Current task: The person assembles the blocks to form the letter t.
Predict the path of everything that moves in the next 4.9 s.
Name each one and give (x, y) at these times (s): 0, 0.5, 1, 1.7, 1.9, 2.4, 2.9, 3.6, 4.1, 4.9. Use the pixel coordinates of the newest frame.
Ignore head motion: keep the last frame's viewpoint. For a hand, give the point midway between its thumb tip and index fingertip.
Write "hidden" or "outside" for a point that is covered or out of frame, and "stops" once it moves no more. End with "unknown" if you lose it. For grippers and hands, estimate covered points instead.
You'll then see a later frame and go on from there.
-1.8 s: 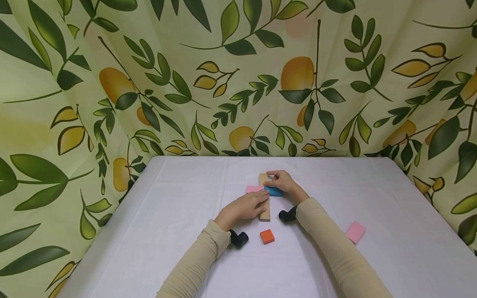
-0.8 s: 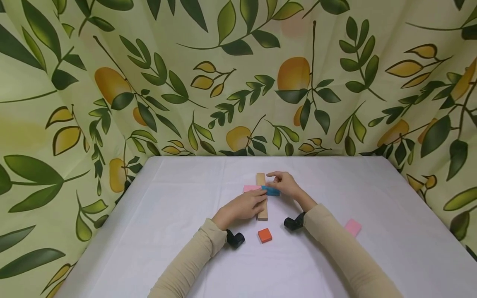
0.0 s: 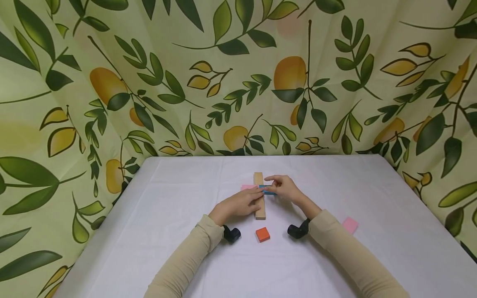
right hand: (268, 185) (269, 189) (271, 194) (271, 200) (270, 203) (270, 211) (270, 219) (270, 228) (269, 234) (268, 237)

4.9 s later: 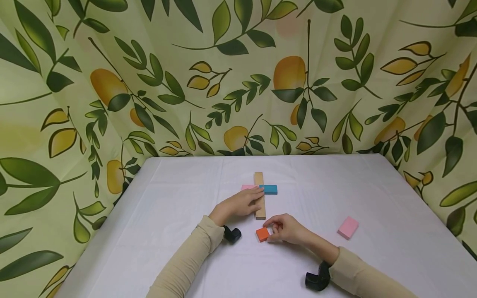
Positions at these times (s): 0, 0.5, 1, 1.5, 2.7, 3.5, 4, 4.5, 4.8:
orange square block: (262, 234) (262, 234) (265, 231) (267, 229) stops

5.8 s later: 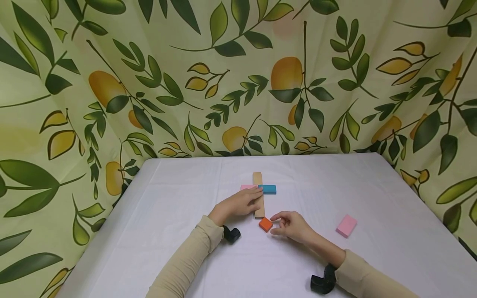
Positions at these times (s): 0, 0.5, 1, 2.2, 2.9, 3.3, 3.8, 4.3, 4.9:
right hand: (274, 229) (279, 228) (288, 227) (319, 222) (332, 222) (340, 222) (347, 222) (350, 223) (351, 224)

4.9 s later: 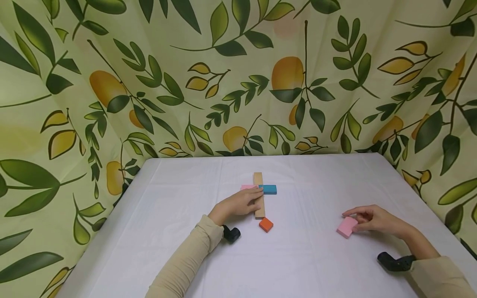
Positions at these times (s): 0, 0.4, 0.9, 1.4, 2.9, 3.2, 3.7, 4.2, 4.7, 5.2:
pink rectangular block: (347, 227) (347, 227) (346, 226) (345, 225) (331, 221) (328, 220) (322, 221) (318, 221) (312, 221) (308, 221)
right hand: (352, 225) (353, 225) (354, 225) (354, 225) (341, 223) (338, 222) (332, 223) (327, 224) (322, 224) (318, 223)

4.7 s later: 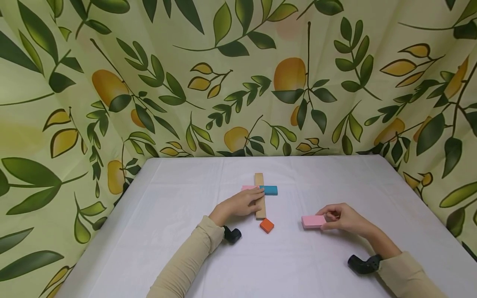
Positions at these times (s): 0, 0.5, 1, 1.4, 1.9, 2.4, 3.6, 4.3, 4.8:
pink rectangular block: (314, 222) (309, 222) (304, 223) (301, 224) (299, 225) (294, 227) (289, 229) stops
right hand: (323, 225) (319, 225) (313, 226) (310, 228) (307, 228) (302, 230) (296, 233) stops

